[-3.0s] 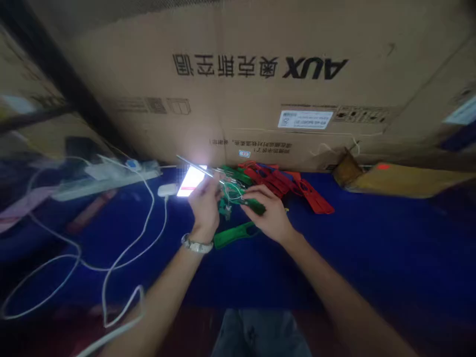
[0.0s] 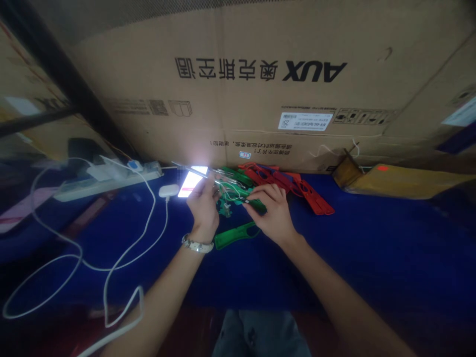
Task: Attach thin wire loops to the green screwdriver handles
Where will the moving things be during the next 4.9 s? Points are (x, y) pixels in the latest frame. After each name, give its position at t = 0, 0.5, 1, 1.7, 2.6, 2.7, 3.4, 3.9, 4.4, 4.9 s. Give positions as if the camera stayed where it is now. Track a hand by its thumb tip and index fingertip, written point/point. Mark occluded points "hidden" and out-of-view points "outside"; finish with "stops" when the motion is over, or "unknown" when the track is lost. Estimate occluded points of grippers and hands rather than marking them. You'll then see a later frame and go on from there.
green plastic handle shell: (255, 204) (253, 207) (254, 206) (252, 208) (251, 209) (251, 209) (251, 208) (253, 206) (250, 208) (260, 213)
metal tube with thin white wires: (202, 176) (202, 175) (203, 174) (205, 175) (204, 175) (206, 176) (207, 176) (206, 177) (212, 178) (219, 180)
left hand: (216, 174)/(216, 176) (217, 175)/(218, 177) (218, 175)/(217, 177) (219, 175)/(219, 176) (218, 174)/(218, 176) (219, 174)/(218, 177) (221, 175)/(220, 177) (218, 175)/(218, 178) (226, 178)/(226, 184) (237, 179)/(232, 188)
right hand: (246, 203)/(248, 203) (241, 204)/(246, 209) (246, 201)/(245, 203) (241, 204)/(246, 209) (242, 203)/(244, 206) (242, 204)/(242, 206) (242, 203)/(242, 202) (250, 204)/(248, 199) (242, 205)/(245, 203) (255, 198)/(259, 197)

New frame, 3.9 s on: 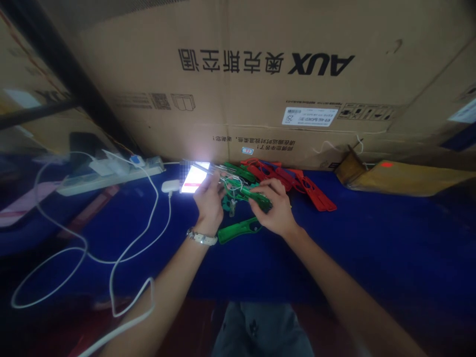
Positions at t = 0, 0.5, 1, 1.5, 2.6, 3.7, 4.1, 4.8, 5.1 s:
green plastic handle shell: (258, 200) (254, 202) (265, 209) stops
metal tube with thin white wires: (210, 172) (215, 173) (222, 175) (226, 179) (222, 190) (221, 188) stops
left hand: (221, 170)/(221, 173) (230, 172)/(229, 179) (240, 175)/(235, 184) (237, 182)/(237, 180) (255, 197)/(261, 194) (256, 194)/(261, 193) (257, 193)/(262, 192) (253, 189)/(254, 189) (254, 190)/(255, 192)
right hand: (253, 199)/(252, 194) (245, 200)/(248, 198) (258, 193)/(262, 193) (263, 189)/(260, 185) (257, 225)/(259, 230) (258, 189)/(261, 192) (260, 190)/(259, 193) (262, 188)/(263, 189) (262, 188)/(263, 191)

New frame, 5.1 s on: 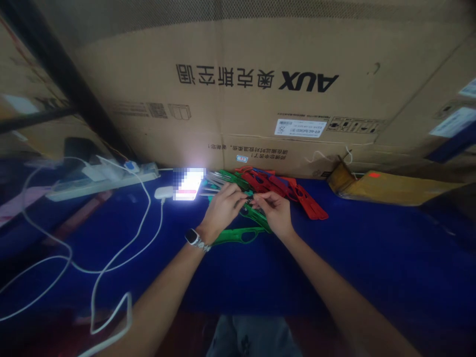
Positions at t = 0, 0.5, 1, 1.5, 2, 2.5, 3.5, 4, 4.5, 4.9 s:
green plastic handle shell: (257, 217) (257, 217) (257, 217) (257, 217) (257, 217) (257, 217) (257, 217) (254, 215) (245, 219) (248, 216)
metal tube with thin white wires: (213, 194) (212, 195) (221, 193) (223, 195) (227, 196) (230, 195) (238, 188) (219, 200) (201, 211) (205, 214)
left hand: (247, 198)/(247, 200) (244, 193)/(247, 196) (218, 194)/(229, 185) (220, 192)/(233, 185) (228, 198)/(232, 194) (235, 191)/(240, 189) (251, 189)/(257, 187) (241, 218)/(245, 208) (232, 225)/(232, 212) (235, 221)/(238, 204)
right hand: (254, 197)/(255, 199) (246, 196)/(247, 200) (253, 190)/(252, 193) (256, 194)/(254, 200) (265, 191)/(264, 200) (276, 210)/(277, 216) (262, 208)/(267, 205) (255, 223)/(258, 215) (259, 224)/(256, 217) (262, 219)/(257, 217)

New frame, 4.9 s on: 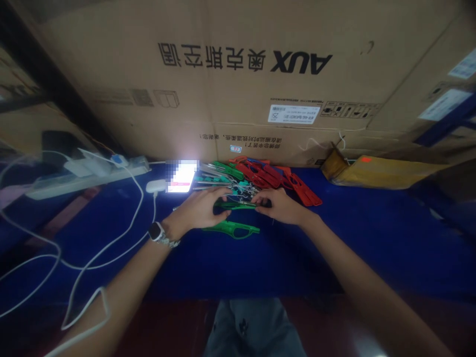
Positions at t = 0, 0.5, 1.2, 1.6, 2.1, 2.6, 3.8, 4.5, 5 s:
green plastic handle shell: (242, 205) (243, 207) (242, 207) (243, 207) (244, 207) (243, 207) (226, 200) (225, 203) (226, 204)
metal tube with thin white wires: (199, 205) hidden hidden (205, 206) (205, 207) (205, 207) (209, 202) stops
left hand: (230, 211)/(233, 194) (235, 214)/(234, 204) (235, 215)/(232, 205) (238, 211)/(233, 205) (238, 214)/(233, 205) (239, 214)/(234, 204) (219, 203)/(222, 202) (217, 203)/(219, 203) (217, 203)/(218, 205)
right hand: (257, 208)/(252, 206) (257, 208)/(253, 207) (258, 206)/(257, 208) (257, 203)/(254, 205) (253, 209)/(250, 207) (258, 208)/(250, 207) (227, 204)/(229, 203) (228, 207)/(228, 201) (227, 208)/(225, 203)

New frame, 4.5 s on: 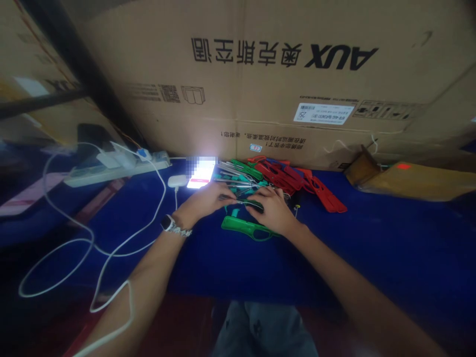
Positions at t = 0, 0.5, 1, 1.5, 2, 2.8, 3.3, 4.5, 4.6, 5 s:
metal tube with thin white wires: (225, 199) (225, 200) (225, 201) (224, 201) (221, 200) (223, 204) (214, 210) (220, 207) stops
left hand: (237, 202)/(237, 202) (236, 202)/(237, 203) (234, 204)/(236, 202) (224, 206)/(229, 191) (217, 209)/(221, 196) (229, 197)/(222, 199) (226, 201)/(223, 199) (234, 204)/(236, 205) stops
right hand: (247, 207)/(246, 201) (246, 208)/(244, 202) (245, 209)/(238, 204) (245, 210)/(236, 205) (246, 209)/(235, 204) (246, 210)/(235, 205) (246, 210)/(234, 207) (245, 209)/(235, 203) stops

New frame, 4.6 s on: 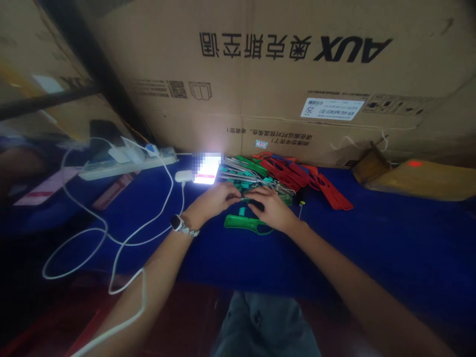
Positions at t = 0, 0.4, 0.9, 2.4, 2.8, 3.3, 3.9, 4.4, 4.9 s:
green plastic handle shell: (247, 201) (247, 200) (247, 200) (259, 201) stops
right hand: (249, 204)/(241, 198) (249, 204)/(242, 196) (249, 203)/(239, 199) (268, 201)/(268, 201) (269, 198)/(266, 202) (277, 203)/(274, 203) (269, 196)/(267, 199) (268, 196)/(267, 197) (275, 195)/(270, 196)

